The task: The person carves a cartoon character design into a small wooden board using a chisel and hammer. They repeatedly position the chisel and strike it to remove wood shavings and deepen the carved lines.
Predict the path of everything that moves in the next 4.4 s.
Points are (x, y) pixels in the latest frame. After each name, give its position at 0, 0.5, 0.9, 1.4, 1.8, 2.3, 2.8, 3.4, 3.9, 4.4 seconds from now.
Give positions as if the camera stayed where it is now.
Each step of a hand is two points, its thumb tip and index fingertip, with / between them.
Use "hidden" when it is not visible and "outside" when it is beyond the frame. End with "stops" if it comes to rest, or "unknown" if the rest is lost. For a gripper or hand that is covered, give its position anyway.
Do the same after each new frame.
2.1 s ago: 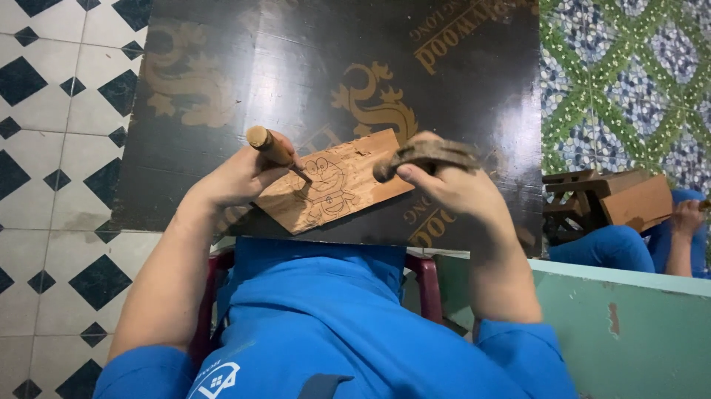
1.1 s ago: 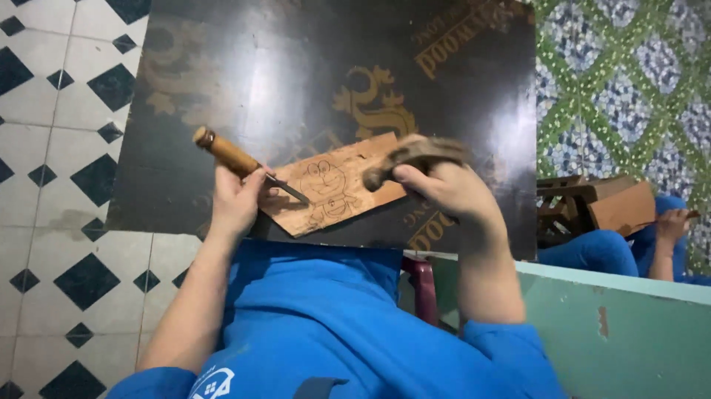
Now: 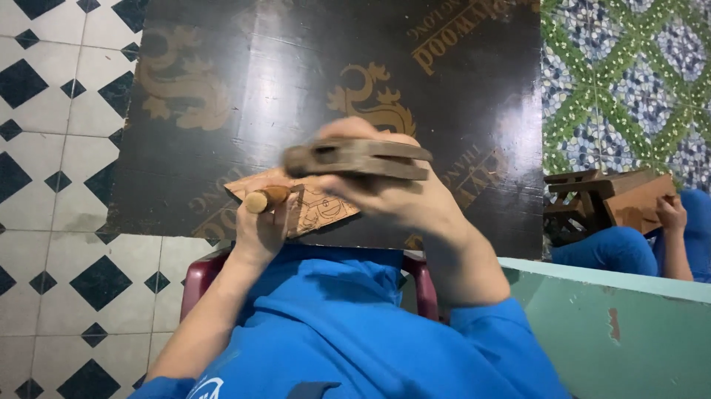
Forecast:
wooden-handled chisel: (274, 196) (259, 207) (247, 215) (232, 225) (225, 239) (254, 207) (269, 198) (272, 193) hidden hidden
claw hammer: (355, 160) (287, 176) (297, 200) (415, 183) (412, 232) (347, 228) (348, 223) (347, 131) (230, 189) (246, 162)
small wooden board with cartoon drawing: (319, 199) (319, 199) (319, 199) (319, 199) (319, 199) (320, 188) stops
left hand: (291, 193)/(274, 189) (290, 197)/(287, 186) (293, 192)/(286, 174) (262, 217)/(258, 214) (255, 227)/(232, 229) (282, 185)/(268, 192) (293, 186)/(276, 200) (295, 191)/(277, 187) (288, 194)/(288, 197) (295, 218)/(276, 191)
right hand: (316, 185)/(317, 145) (279, 171)/(287, 160) (224, 192)/(234, 171) (378, 194)/(378, 165) (360, 246)/(372, 239) (324, 230)/(340, 224) (325, 228)/(336, 223) (345, 171)/(344, 121) (236, 168)/(216, 176) (226, 163)/(211, 170)

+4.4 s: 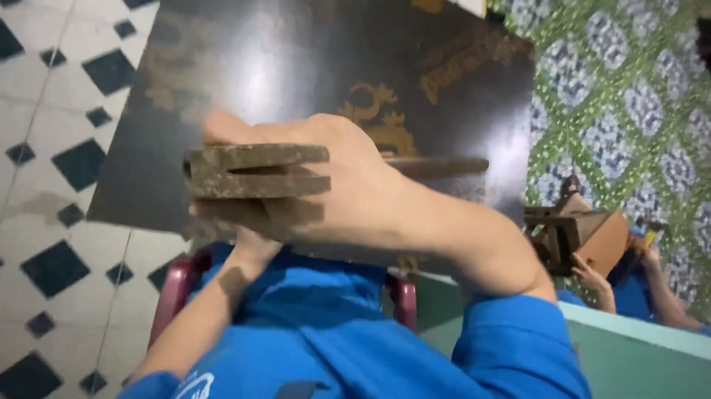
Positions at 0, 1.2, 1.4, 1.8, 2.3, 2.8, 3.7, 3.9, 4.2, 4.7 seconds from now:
wooden-handled chisel: hidden (302, 163) (312, 166) (314, 160) (326, 165) (198, 126) (282, 171) (271, 200) (266, 217) (290, 226)
claw hammer: (261, 174) (428, 206) (423, 205) (422, 191) (437, 96) (447, 193) (424, 226) (424, 232) (413, 231) (394, 221)
left hand: (286, 229)/(269, 200) (314, 180)/(303, 167) (323, 180)/(312, 168) (326, 175)/(314, 166) (321, 181)/(327, 164) (226, 135)/(214, 128) (304, 183)/(301, 172) (293, 201)/(288, 190) (286, 215)/(287, 202) (300, 231)/(303, 209)
right hand: (241, 174)/(225, 179) (407, 209)/(403, 204) (400, 204)/(401, 206) (397, 199)/(403, 181) (392, 109)/(392, 109) (416, 192)/(420, 197) (407, 223)/(409, 241) (405, 234)/(403, 224) (395, 234)/(392, 227) (365, 226)/(373, 204)

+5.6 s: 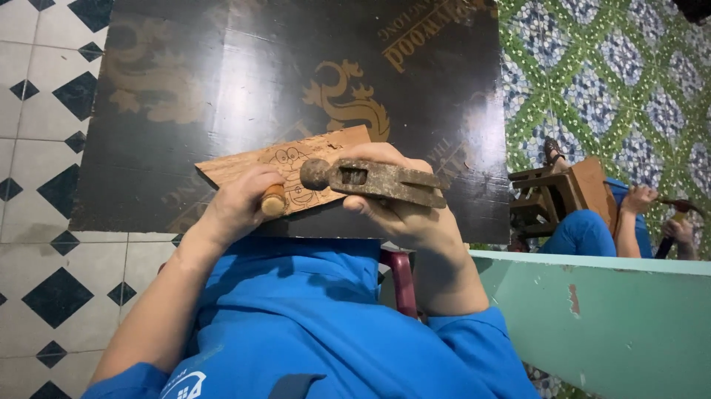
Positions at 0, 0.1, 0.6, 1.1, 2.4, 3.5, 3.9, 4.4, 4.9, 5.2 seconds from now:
wooden-handled chisel: (274, 197) (274, 198) (289, 182) (206, 132) (257, 133) (263, 191) (255, 194) (219, 191) (240, 120) (218, 122)
claw hammer: (373, 181) (371, 187) (340, 226) (426, 183) (292, 30) (412, 191) (410, 223) (407, 217) (392, 207) (407, 187)
left hand: (288, 209)/(284, 182) (288, 209)/(286, 182) (287, 185)/(297, 171) (242, 140)/(221, 137) (280, 148)/(256, 131) (289, 181)/(279, 169) (288, 190)/(275, 187) (248, 180)/(239, 178) (253, 139)/(242, 129) (234, 129)/(229, 131)
right hand: (343, 200)/(342, 151) (335, 214)/(337, 157) (337, 265)/(351, 196) (393, 195)/(397, 158) (250, 70)/(258, 42) (395, 195)/(394, 185) (388, 229)/(387, 213) (375, 228)/(384, 207) (366, 213)/(380, 194) (387, 191)/(393, 216)

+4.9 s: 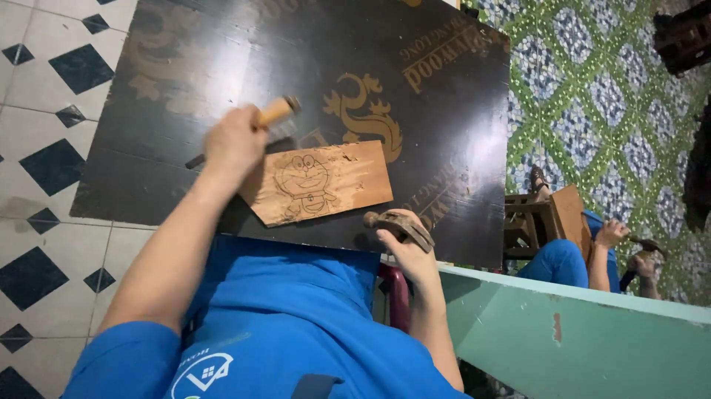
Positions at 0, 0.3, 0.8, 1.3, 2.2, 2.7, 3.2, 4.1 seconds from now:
wooden-handled chisel: (258, 121) (238, 122) (269, 133) (280, 138) (268, 144) (268, 152) (281, 168) (290, 122)
claw hammer: (401, 226) (414, 206) (344, 179) (386, 175) (394, 178) (395, 128) (200, 38) (403, 195)
small wooden board with cartoon drawing: (311, 183) (311, 183) (311, 183) (307, 178) (320, 171) stops
left hand: (268, 141)/(259, 129) (254, 131)/(248, 132) (282, 152)/(276, 135) (305, 147)/(281, 138) (294, 148)/(265, 141) (295, 152)/(265, 149) (300, 158)/(276, 147) (308, 135)/(297, 117)
right hand: (376, 229)/(389, 211) (396, 208)/(397, 232) (323, 186)/(330, 178) (368, 170)/(376, 175) (376, 179)/(388, 165) (372, 140)/(381, 109) (188, 78)/(210, 66) (383, 193)/(380, 220)

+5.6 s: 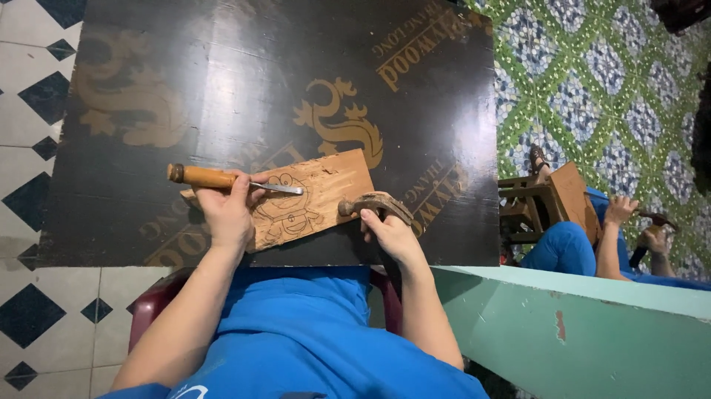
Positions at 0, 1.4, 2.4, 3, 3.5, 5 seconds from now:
wooden-handled chisel: (224, 181) (229, 177) (224, 189) (228, 177) (211, 188) (238, 189)
claw hammer: (377, 207) (301, 115) (233, 132) (343, 151) (334, 155) (257, 124)
small wooden board with cartoon drawing: (289, 199) (289, 199) (289, 199) (264, 205) (264, 204) (230, 216)
left hand: (245, 173)/(227, 173) (253, 175)/(231, 172) (255, 178)/(240, 177) (255, 174)/(236, 166) (246, 183)/(229, 175) (268, 183)/(255, 188)
right hand: (362, 210)/(362, 233) (260, 144)/(255, 126) (198, 171)/(194, 136) (316, 168)/(324, 165) (316, 171)/(325, 163) (227, 180)/(208, 132)

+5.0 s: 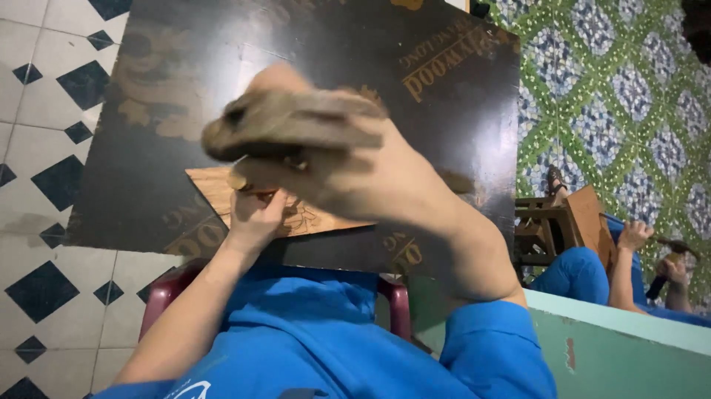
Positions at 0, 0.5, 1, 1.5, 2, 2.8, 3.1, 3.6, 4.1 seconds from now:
wooden-handled chisel: (258, 187) (246, 184) (233, 180) (219, 176) (259, 175) (271, 145) (308, 149) (324, 157) (321, 159)
claw hammer: (291, 126) (267, 157) (268, 154) (410, 198) (381, 235) (396, 222) (419, 227) (411, 229) (407, 237)
small wooden board with cartoon drawing: (283, 207) (283, 207) (283, 207) (283, 207) (291, 211) (308, 224) stops
left hand: (287, 184)/(274, 188) (281, 177)/(270, 178) (287, 185)/(277, 180) (249, 180)/(242, 166) (268, 191)/(261, 176) (284, 164)/(276, 134) (323, 171)/(309, 136) (319, 158)/(336, 164) (314, 161)/(334, 173)
right hand: (258, 178)/(244, 131) (259, 186)/(257, 139) (307, 170)/(311, 149) (369, 219)/(389, 199) (353, 243)/(364, 266) (384, 221)/(388, 203) (407, 231)/(413, 207) (397, 235)/(403, 206) (393, 243)/(399, 210)

